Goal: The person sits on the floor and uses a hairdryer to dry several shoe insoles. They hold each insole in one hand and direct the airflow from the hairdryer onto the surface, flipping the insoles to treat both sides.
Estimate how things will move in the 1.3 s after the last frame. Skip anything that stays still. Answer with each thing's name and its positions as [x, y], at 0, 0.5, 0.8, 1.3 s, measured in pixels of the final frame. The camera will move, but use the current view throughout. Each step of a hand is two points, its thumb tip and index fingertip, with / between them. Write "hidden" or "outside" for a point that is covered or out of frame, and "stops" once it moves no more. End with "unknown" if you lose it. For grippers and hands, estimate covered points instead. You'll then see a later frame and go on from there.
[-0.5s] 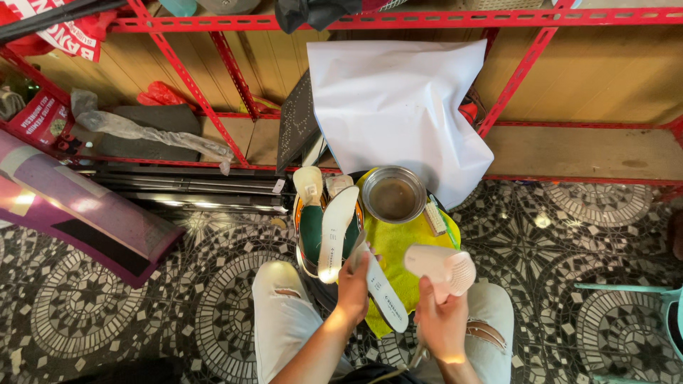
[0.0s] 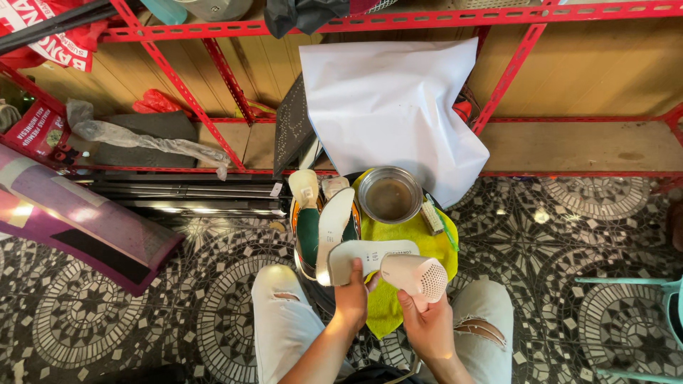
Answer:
pale pink hairdryer: [415, 278] [432, 271] [412, 285] [412, 294]
right hand: [401, 292]/[410, 274] [416, 282]/[433, 275] [398, 299]/[409, 284] [399, 311]/[406, 292]

